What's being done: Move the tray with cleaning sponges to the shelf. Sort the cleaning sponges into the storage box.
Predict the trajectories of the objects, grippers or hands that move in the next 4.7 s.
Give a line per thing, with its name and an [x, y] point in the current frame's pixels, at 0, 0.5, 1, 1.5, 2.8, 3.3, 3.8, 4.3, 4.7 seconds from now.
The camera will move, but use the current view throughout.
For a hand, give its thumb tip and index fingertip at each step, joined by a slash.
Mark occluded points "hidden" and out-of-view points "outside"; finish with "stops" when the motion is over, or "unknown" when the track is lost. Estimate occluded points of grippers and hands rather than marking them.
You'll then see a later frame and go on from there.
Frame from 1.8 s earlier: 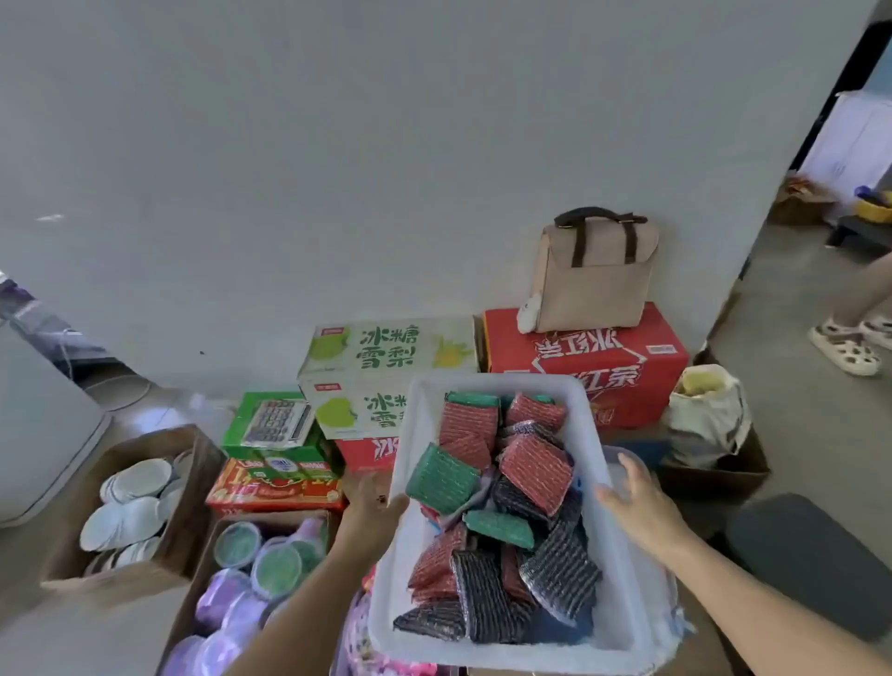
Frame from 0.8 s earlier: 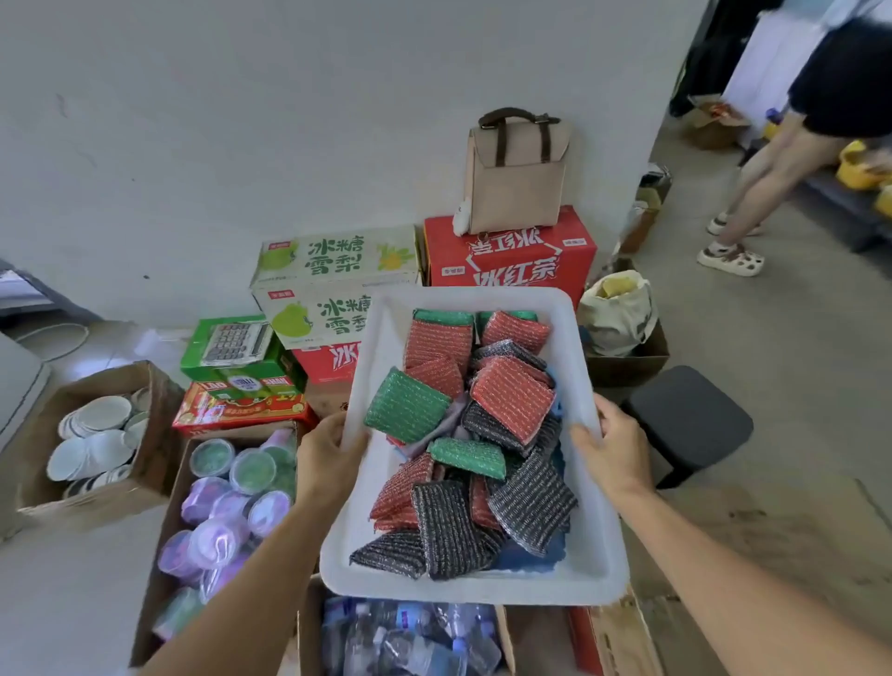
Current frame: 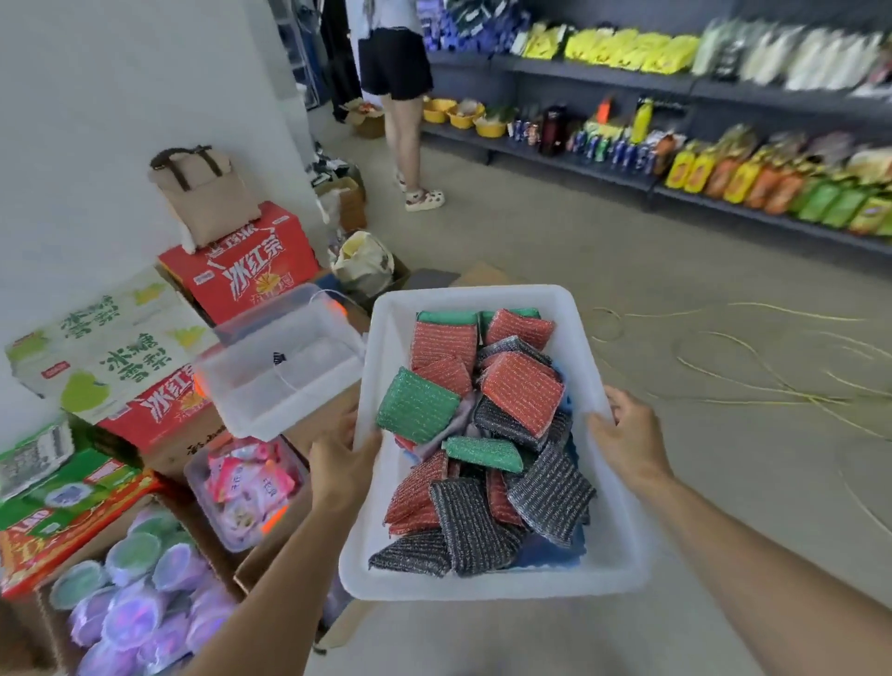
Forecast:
white plastic tray: [488, 443] [834, 468] outside outside outside hidden hidden hidden hidden
left hand: [377, 431]/[375, 418] [700, 409]/[691, 394] outside outside outside outside unknown
right hand: [590, 415]/[595, 387] outside outside outside outside unknown

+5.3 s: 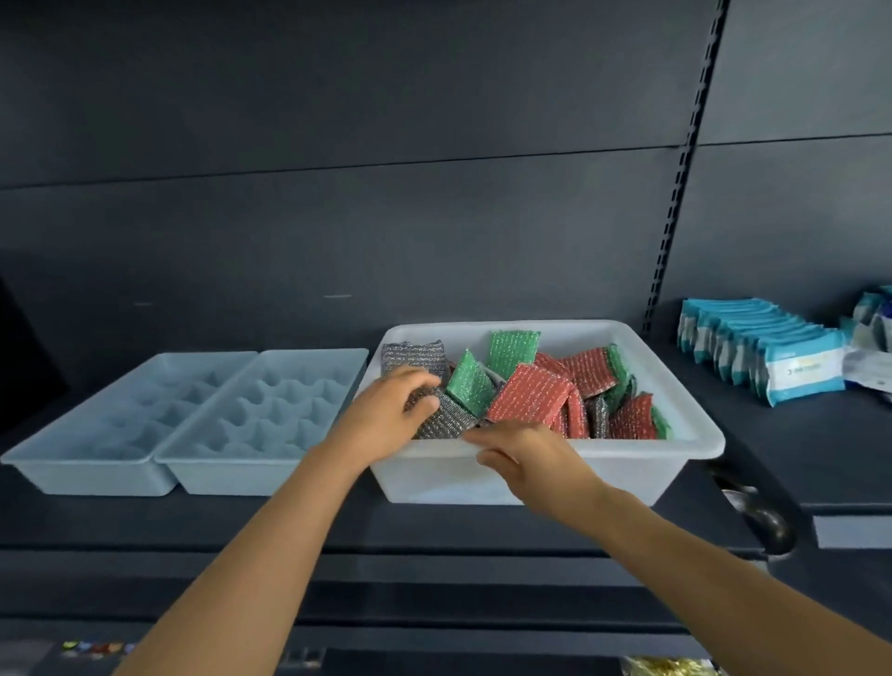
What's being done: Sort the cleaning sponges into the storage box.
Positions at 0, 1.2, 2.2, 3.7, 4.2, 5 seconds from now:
white plastic tray: [537, 411] [553, 434] stops
black scouring sponge: [443, 415] [302, 362] [215, 375] [191, 358] stops
red scouring sponge: [530, 399] [324, 322] [202, 338] [177, 366] stops
black scouring sponge: [414, 358] [414, 358] [414, 358] [414, 358] [419, 365] [188, 329]
green scouring sponge: [470, 383] [470, 383] [470, 383] [470, 383] [477, 388] [271, 314]
left hand: [435, 401]/[441, 383] [232, 351]/[239, 337] [169, 358]/[174, 349] [255, 332]/[264, 322] [414, 364]/[423, 335] [176, 336]/[172, 316]
right hand: [479, 447]/[466, 444] [329, 318]/[342, 313] [210, 344]/[211, 340] [295, 328]/[298, 324] [447, 379]/[475, 376] [261, 311]/[267, 299]

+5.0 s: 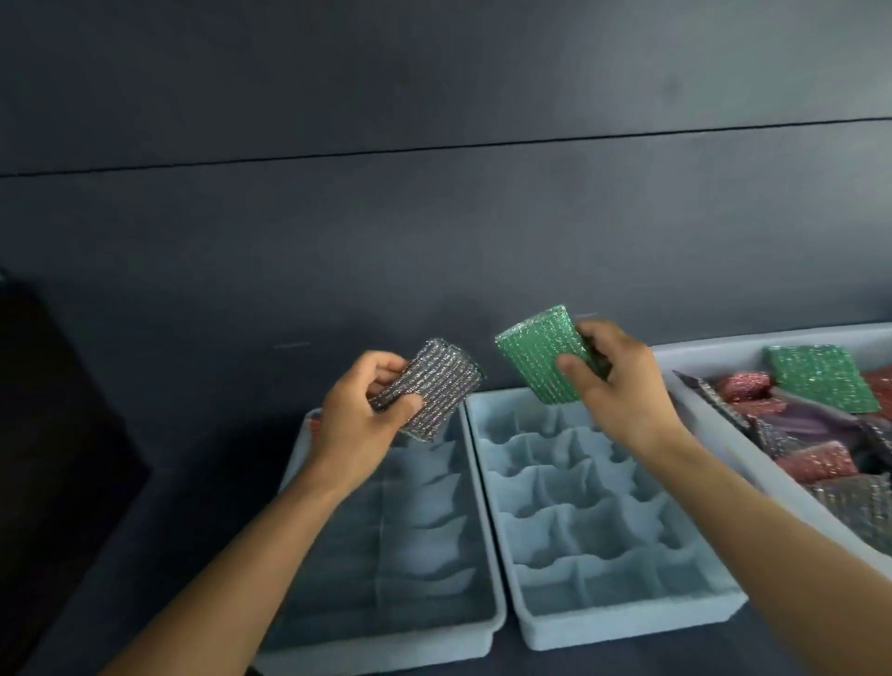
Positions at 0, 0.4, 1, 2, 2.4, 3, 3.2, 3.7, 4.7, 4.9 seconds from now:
black scouring sponge: [431, 387] [339, 427] [314, 447] [336, 433] stops
green scouring sponge: [546, 354] [444, 384] [333, 431] [334, 453] stops
black scouring sponge: [714, 400] [714, 400] hidden hidden [706, 400] [721, 341] [660, 344] [423, 429] [337, 460] [335, 466]
red scouring sponge: [753, 406] hidden hidden hidden [758, 400] [788, 348] [756, 345] [500, 412] [415, 423] [409, 424]
left hand: [417, 400]/[412, 371] [326, 430]/[333, 413] [299, 420]/[319, 406] [547, 386]/[570, 382] [703, 394]/[701, 361] [706, 308]/[695, 319] [621, 302]/[621, 322] [412, 387]/[397, 392] [341, 453]/[346, 431] [337, 458]/[341, 436]
right hand: [562, 354]/[562, 335] [464, 384]/[458, 368] [354, 436]/[351, 410] [625, 399]/[615, 392] [764, 407]/[745, 396] [791, 344]/[817, 356] [774, 329]/[773, 309] [511, 398]/[521, 384] [435, 434]/[439, 427] [425, 437]/[429, 427]

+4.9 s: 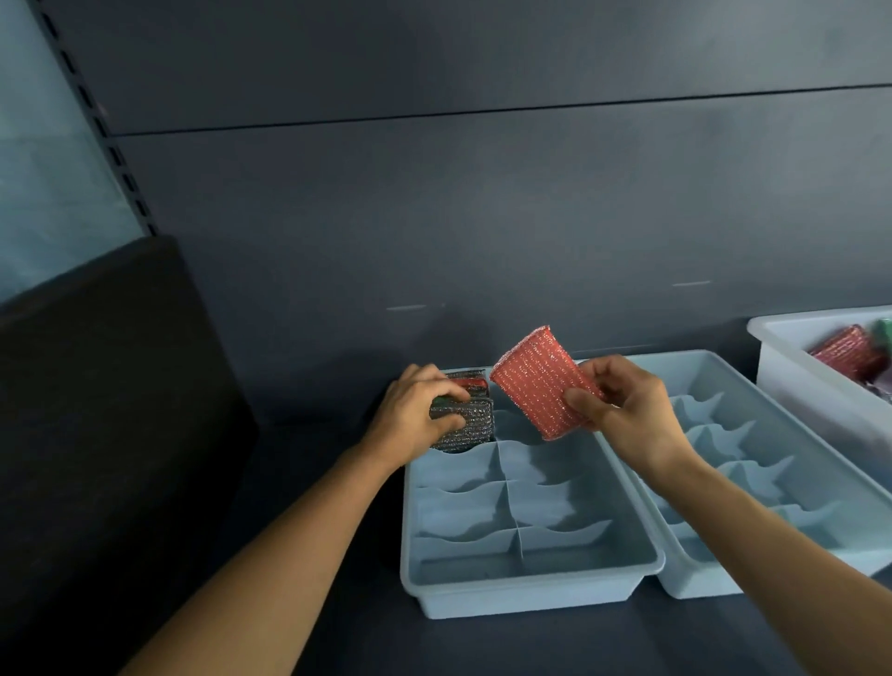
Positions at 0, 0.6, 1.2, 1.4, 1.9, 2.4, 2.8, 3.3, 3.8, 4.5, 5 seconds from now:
red scouring sponge: [544, 383] [459, 417] [450, 426] [444, 433] [456, 432] stops
red scouring sponge: [849, 353] [849, 353] [849, 353] [849, 353] [849, 353] [849, 353] [882, 353] [865, 340] [750, 333] [466, 438] [450, 463]
green scouring sponge: outside outside outside outside outside outside outside outside [862, 310] [569, 375] [478, 429]
left hand: [465, 416]/[466, 396] [418, 409]/[430, 400] [423, 392]/[424, 397] [416, 382]/[423, 390] [457, 442]/[441, 392] [800, 360]/[798, 344] outside/[850, 336] [859, 334]/[834, 325] [749, 330]/[737, 320] [456, 434]/[461, 413] [432, 433]/[435, 409]
right hand: [567, 395]/[575, 384] [481, 419]/[482, 411] [471, 418]/[468, 406] [467, 428]/[460, 411] [477, 435]/[476, 369] [872, 346]/[849, 340] outside outside outside [596, 379]/[598, 369] [499, 438]/[507, 419]

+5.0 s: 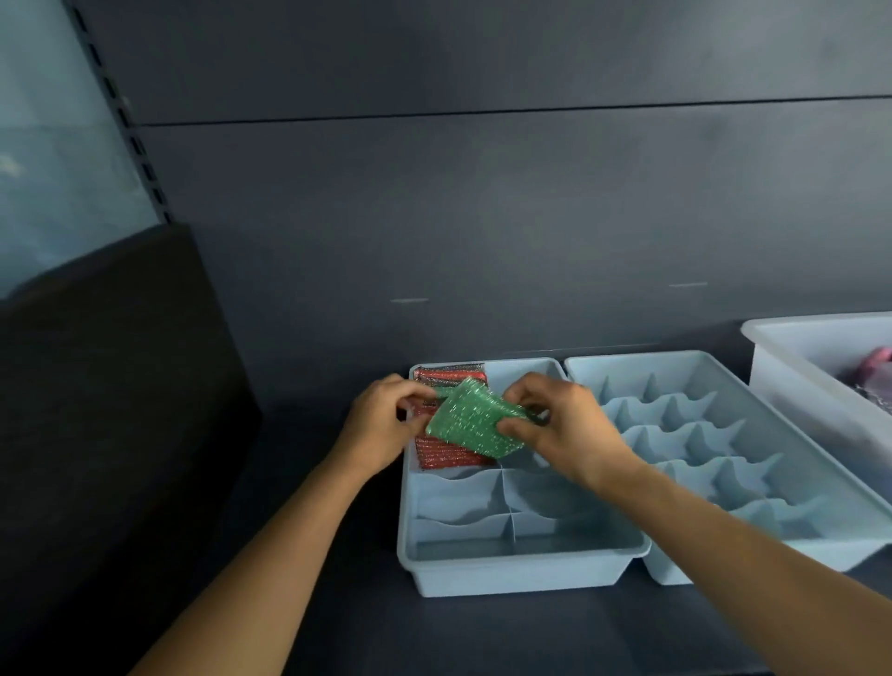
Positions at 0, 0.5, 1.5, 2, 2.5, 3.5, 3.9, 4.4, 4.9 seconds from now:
red scouring sponge: [449, 452] [461, 419] stops
green scouring sponge: [477, 418] [448, 451] [469, 446] [469, 446] [469, 446] [469, 446] [469, 446] [468, 424] [460, 432]
red scouring sponge: hidden hidden outside outside [561, 391] [455, 455] [459, 459] [466, 452] [451, 450]
black scouring sponge: hidden hidden outside outside [702, 367] [484, 410] [517, 377] [516, 379] [463, 468]
left hand: [433, 421]/[436, 398] [418, 420]/[424, 406] outside [882, 309]/[862, 299] [537, 381]/[536, 356] [440, 445]/[444, 425] [449, 460]/[445, 441] [457, 447]/[454, 415] [427, 428]/[447, 420]
right hand: [497, 426]/[505, 408] [457, 440]/[452, 411] outside outside [715, 364]/[736, 343] [498, 408]/[505, 394] [532, 377]/[541, 367] [533, 376]/[541, 367] [471, 465]/[468, 446]

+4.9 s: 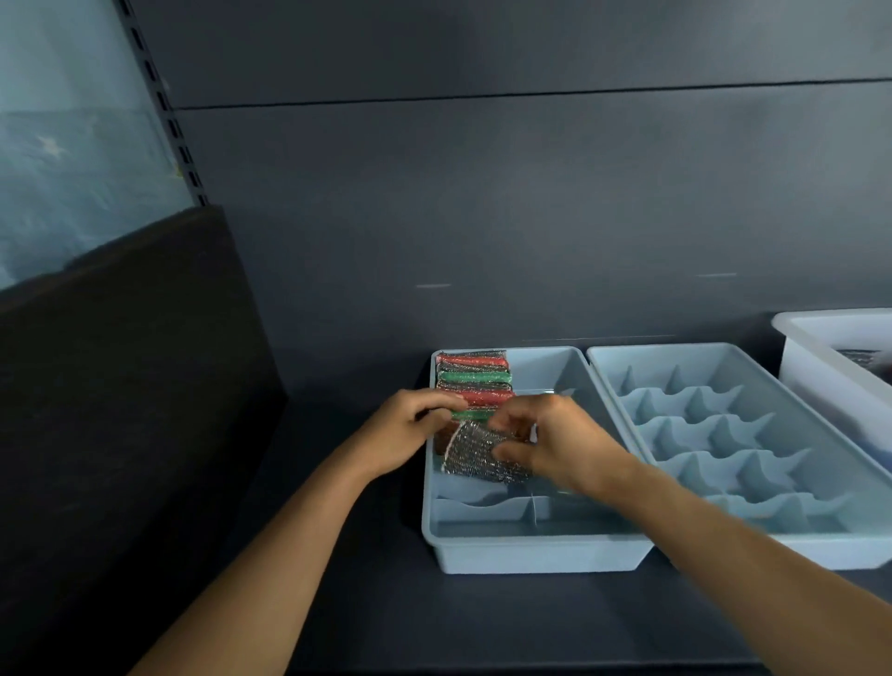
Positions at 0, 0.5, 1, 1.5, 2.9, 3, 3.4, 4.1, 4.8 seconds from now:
black scouring sponge: [484, 452] [476, 466] [487, 473] [487, 473] [487, 473] [487, 473] hidden hidden hidden
black scouring sponge: hidden hidden hidden outside [524, 409] [501, 436] [482, 472] [464, 448] hidden
black scouring sponge: hidden hidden hidden outside [631, 384] [616, 387] [577, 403] [471, 485] [518, 495]
left hand: [447, 412]/[467, 405] [458, 393]/[473, 373] [886, 373]/outside outside [506, 396]/[512, 373] [479, 426]/[486, 401] [468, 453]/[473, 437] [445, 447]/[453, 432] [618, 398]/[634, 393]
right hand: [491, 449]/[489, 431] [487, 447]/[470, 400] outside outside [634, 378]/[639, 382] [624, 381]/[624, 380] [589, 408]/[586, 401] [480, 475]/[479, 455] [668, 424]/[658, 405]

